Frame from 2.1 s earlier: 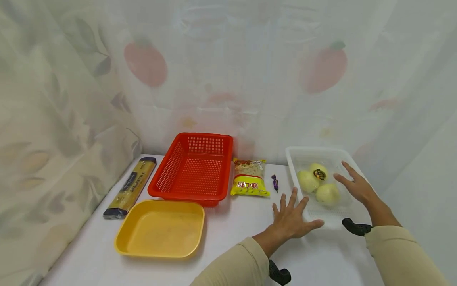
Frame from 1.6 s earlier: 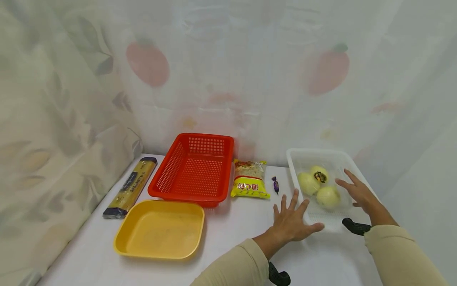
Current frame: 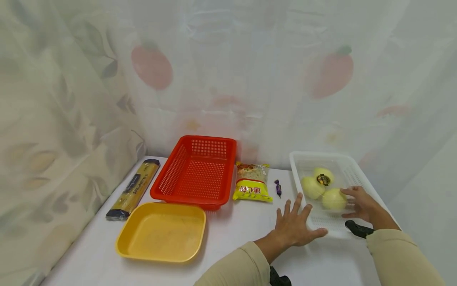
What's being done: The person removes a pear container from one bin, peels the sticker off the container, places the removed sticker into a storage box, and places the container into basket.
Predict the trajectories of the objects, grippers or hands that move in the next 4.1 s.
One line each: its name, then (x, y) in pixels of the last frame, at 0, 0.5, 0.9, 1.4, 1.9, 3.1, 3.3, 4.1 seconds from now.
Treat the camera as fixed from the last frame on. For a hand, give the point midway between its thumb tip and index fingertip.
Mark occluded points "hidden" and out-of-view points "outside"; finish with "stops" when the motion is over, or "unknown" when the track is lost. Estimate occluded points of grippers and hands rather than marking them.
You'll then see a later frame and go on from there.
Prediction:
clear plastic pear container: (325, 189) (329, 188) (334, 187) (338, 182) (341, 179) (335, 174) (332, 173) (320, 175)
right hand: (340, 191) (345, 191) (351, 190) (353, 183) (359, 181) (358, 178) (355, 178) (343, 182)

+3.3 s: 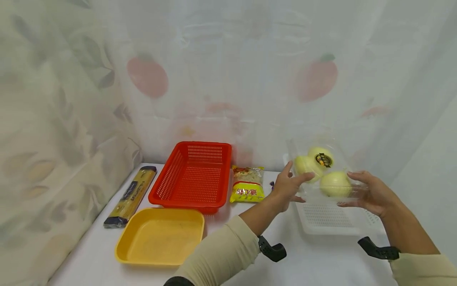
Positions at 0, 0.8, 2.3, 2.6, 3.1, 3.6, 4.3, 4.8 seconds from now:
clear plastic pear container: (323, 172) (312, 173) (277, 196) (273, 205) (268, 218) (261, 229) (257, 239) (256, 241)
left hand: (298, 166) (290, 168) (247, 194) (243, 203) (240, 218) (236, 230) (232, 241) (231, 243)
right hand: (345, 175) (334, 179) (301, 209) (297, 219) (290, 233) (282, 241) (276, 251) (275, 253)

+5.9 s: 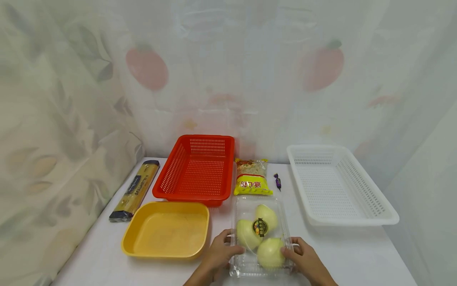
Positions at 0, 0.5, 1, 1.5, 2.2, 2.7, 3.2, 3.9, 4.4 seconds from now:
right hand: (279, 245) (287, 221) (274, 212) (257, 213) (251, 220) (250, 219) (250, 219) (249, 219) (251, 225)

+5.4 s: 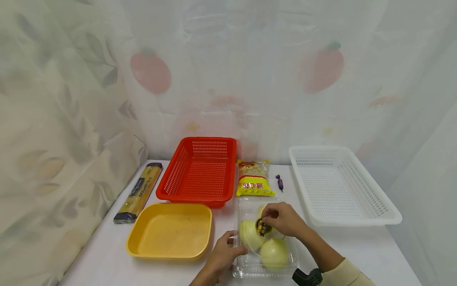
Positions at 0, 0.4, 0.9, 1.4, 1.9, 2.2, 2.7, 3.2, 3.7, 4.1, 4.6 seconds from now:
left hand: (239, 243) (239, 243) (239, 243) (239, 243) (234, 240) (230, 238) (218, 227) (193, 219) (166, 218) (151, 220) (135, 223)
right hand: (258, 222) (261, 220) (265, 219) (267, 220) stops

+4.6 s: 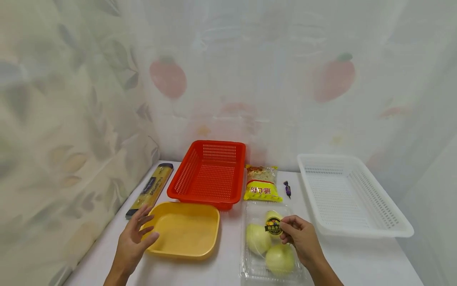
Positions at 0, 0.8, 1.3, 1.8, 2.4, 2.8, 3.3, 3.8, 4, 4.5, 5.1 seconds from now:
round black and gold sticker: (273, 226) (274, 226) (274, 226) (274, 227) (274, 227) (273, 222) (268, 214) (255, 208) (250, 207) (233, 205) (214, 206)
left hand: (147, 219) (145, 228) (150, 234) stops
right hand: (275, 225) (275, 225) (276, 225) (276, 225) (276, 225) (275, 220) (270, 211) (258, 205) (252, 204) (235, 203) (215, 203)

